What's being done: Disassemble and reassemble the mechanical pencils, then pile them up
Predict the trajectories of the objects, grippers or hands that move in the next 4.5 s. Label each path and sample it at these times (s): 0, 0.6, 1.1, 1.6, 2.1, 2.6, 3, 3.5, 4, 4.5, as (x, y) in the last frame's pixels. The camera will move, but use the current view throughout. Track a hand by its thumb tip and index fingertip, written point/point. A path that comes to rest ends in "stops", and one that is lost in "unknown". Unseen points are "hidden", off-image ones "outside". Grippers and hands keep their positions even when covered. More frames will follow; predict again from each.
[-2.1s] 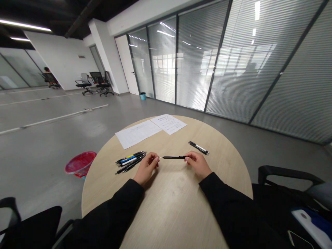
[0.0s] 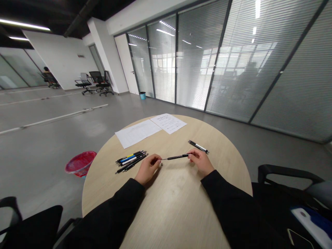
black mechanical pencil barrel: (179, 156) (184, 152) (177, 158) stops
thin pencil refill: (164, 159) (163, 154) (161, 157) (162, 158) (170, 162) (174, 163) stops
left hand: (161, 161)/(162, 162) (157, 158)/(157, 159) (158, 158)/(158, 160) (159, 159)/(159, 161) (162, 162)/(163, 164) (158, 160)/(159, 161) (159, 162)/(160, 163) (157, 161)/(158, 162) (154, 160)/(154, 165) (156, 159)/(152, 167)
right hand: (189, 155)/(188, 155) (193, 153)/(192, 152) (187, 162)/(182, 162) (188, 163)/(182, 162) (181, 162)/(180, 161) (184, 165)/(183, 168) (184, 167)/(184, 170) (183, 165)/(185, 168) (187, 160)/(185, 161) (182, 166)/(183, 168)

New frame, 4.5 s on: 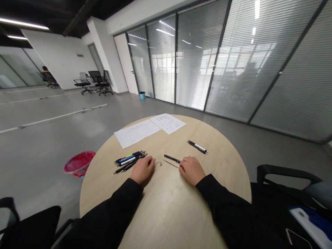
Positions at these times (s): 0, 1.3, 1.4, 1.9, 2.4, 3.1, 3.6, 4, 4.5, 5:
thin pencil refill: (172, 164) (167, 162) (167, 162) (158, 156) (154, 152) (153, 152) (156, 155) stops
left hand: (155, 159)/(151, 168) (162, 159)/(160, 161) (161, 159)/(160, 160) (154, 154)/(153, 155) (148, 151)/(147, 153) (147, 150)/(146, 152) (155, 155)/(153, 156) (158, 157)/(157, 159) (158, 157)/(156, 156) (157, 157)/(155, 160)
right hand: (181, 166)/(182, 169) (178, 165)/(178, 169) (177, 166)/(178, 169) (182, 162)/(181, 162) (184, 162)/(183, 162) (183, 161)/(181, 161) (182, 161)/(180, 162) stops

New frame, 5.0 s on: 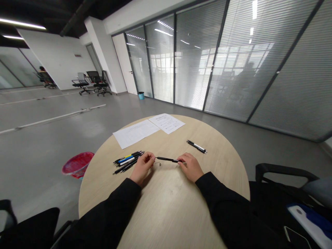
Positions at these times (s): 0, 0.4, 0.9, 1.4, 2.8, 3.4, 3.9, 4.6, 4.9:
left hand: (156, 158)/(154, 160) (156, 158)/(155, 160) (157, 157)/(155, 160) (158, 159)/(156, 160) (157, 163)/(157, 166) (153, 159)/(153, 161) stops

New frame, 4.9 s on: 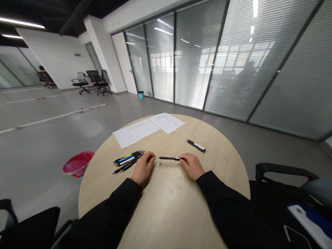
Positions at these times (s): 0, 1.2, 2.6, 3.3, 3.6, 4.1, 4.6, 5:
small metal cone tip: (160, 164) (160, 164) (160, 164) (159, 163) (153, 156) (155, 157) stops
left hand: (155, 158)/(155, 159) (159, 159)/(158, 157) (159, 161)/(158, 159) (160, 160)/(157, 166) (153, 153)/(150, 163) (155, 154)/(152, 165) stops

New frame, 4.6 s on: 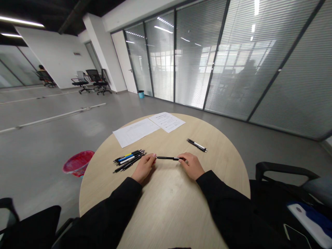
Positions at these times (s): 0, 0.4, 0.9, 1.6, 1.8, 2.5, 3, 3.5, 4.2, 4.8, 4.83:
left hand: (157, 154)/(153, 165) (158, 155)/(154, 164) (159, 159)/(157, 158) (158, 158)/(156, 163) (160, 160)/(158, 160) (159, 159)/(158, 162) (158, 157)/(156, 167) (158, 157)/(158, 162) stops

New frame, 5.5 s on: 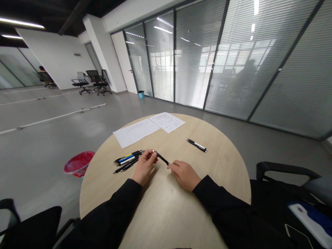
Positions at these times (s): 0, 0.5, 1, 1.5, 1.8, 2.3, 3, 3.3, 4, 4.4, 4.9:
black mechanical pencil barrel: (163, 159) (165, 159) (170, 160) (168, 162) (168, 163) (167, 163) (164, 159) (168, 158) (194, 148) stops
left hand: (157, 153)/(157, 155) (165, 154)/(165, 152) (171, 155)/(171, 154) (168, 156)/(168, 156) (168, 156)/(168, 156) (168, 156)/(168, 156) (162, 153)/(159, 154) (162, 153)/(158, 154) (162, 156)/(161, 156) stops
right hand: (173, 170)/(167, 169) (169, 173)/(164, 172) (170, 175)/(167, 176) (171, 178)/(168, 179) (171, 179)/(167, 179) (171, 178)/(167, 178) (173, 172)/(166, 170) (178, 166)/(176, 161) (203, 154)/(203, 154) stops

